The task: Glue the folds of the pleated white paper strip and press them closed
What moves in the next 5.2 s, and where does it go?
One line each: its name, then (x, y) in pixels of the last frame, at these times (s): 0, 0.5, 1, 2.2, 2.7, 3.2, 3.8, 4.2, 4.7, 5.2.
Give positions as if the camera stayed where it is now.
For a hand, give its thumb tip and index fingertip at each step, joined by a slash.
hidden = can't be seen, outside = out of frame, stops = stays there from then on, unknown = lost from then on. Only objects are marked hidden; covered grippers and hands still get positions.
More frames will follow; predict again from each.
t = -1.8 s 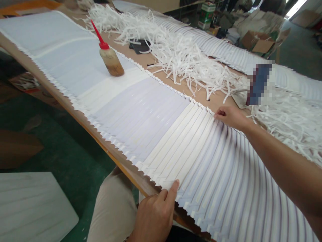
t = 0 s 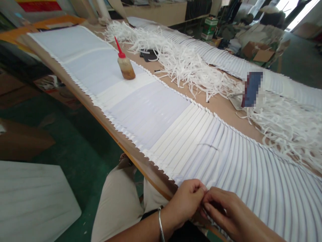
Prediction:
thin white paper strip: (200, 153) (209, 186) (192, 161) (192, 135) (192, 136) (189, 137) (188, 137) (188, 137) (186, 136) hidden
thin white paper strip: hidden hidden hidden hidden hidden hidden hidden hidden (206, 96) (227, 111)
left hand: (210, 187)/(208, 197) (193, 197)/(192, 207) (172, 178)/(174, 179) (164, 180)/(172, 167) (164, 180)/(172, 168) (163, 180)/(172, 168) (163, 178)/(172, 167) (162, 179)/(172, 167) (161, 178)/(171, 167) (179, 179)/(188, 177)
right hand: (205, 208)/(207, 219) (196, 200)/(196, 201) (182, 168)/(185, 172) (198, 132)/(201, 132) (196, 132)/(199, 133) (207, 116)/(212, 117) (208, 113)/(210, 115) (207, 114)/(209, 116) (206, 101)/(208, 105) (234, 129)/(240, 137)

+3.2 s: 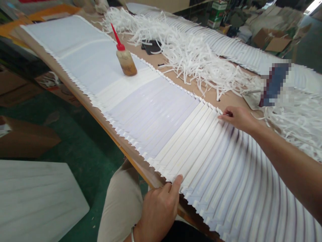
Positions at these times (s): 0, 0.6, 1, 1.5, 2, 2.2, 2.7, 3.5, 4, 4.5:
thin white paper strip: hidden hidden hidden (217, 93) (245, 112) (248, 164) (252, 189) (190, 160) (190, 154) (197, 139)
left hand: (171, 191)/(180, 178) (170, 190)/(180, 177) (170, 190)/(180, 177) (170, 191)/(180, 179) (191, 195)/(200, 191) (229, 200)/(231, 197) (213, 219)/(213, 228) (170, 189)/(175, 189) (168, 186)/(176, 170) (167, 186)/(175, 170)
right hand: (219, 117)/(224, 119) (220, 114)/(221, 116) (219, 115)/(220, 117) (216, 99)/(219, 103) (254, 134)/(259, 143) (253, 189)/(253, 197) (210, 224)/(200, 203) (187, 161)/(189, 164) (189, 157)/(190, 159) (208, 125)/(210, 127)

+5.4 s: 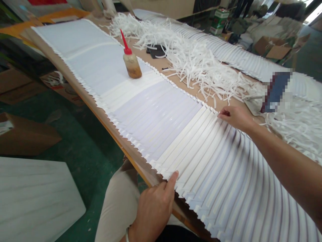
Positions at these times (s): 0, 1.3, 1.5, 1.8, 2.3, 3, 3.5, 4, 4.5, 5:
thin white paper strip: hidden (226, 113) (251, 139) (258, 192) (247, 208) (185, 159) (188, 152) (193, 140) stops
left hand: (165, 189)/(175, 174) (169, 193)/(178, 182) (181, 195)/(190, 189) (214, 217)/(215, 203) (188, 200)/(189, 205) (164, 182)/(168, 182) (164, 185)/(174, 170) (160, 185)/(172, 170) stops
right hand: (219, 116)/(221, 117) (234, 117)/(233, 118) (265, 158)/(264, 158) (222, 213)/(217, 217) (190, 198)/(194, 205) (183, 163)/(184, 164) (188, 154)/(189, 156) (202, 131)/(203, 133) (209, 123)/(211, 125) (213, 115)/(214, 117)

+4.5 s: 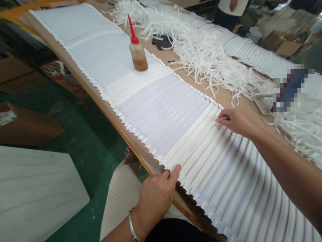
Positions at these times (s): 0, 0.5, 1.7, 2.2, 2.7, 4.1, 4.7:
thin white paper strip: hidden hidden (242, 151) (227, 197) (210, 185) (197, 133) (195, 134)
left hand: (166, 180)/(178, 167) (167, 179)/(178, 166) (193, 184)/(203, 179) (199, 195)/(202, 202) (181, 178)/(183, 187) (166, 175)/(173, 163) (164, 174)/(173, 163)
right hand: (217, 120)/(219, 122) (220, 112)/(222, 114) (248, 154)/(243, 154) (216, 194)/(215, 196) (186, 171)/(188, 175) (203, 127)/(205, 129) (216, 113)/(217, 114)

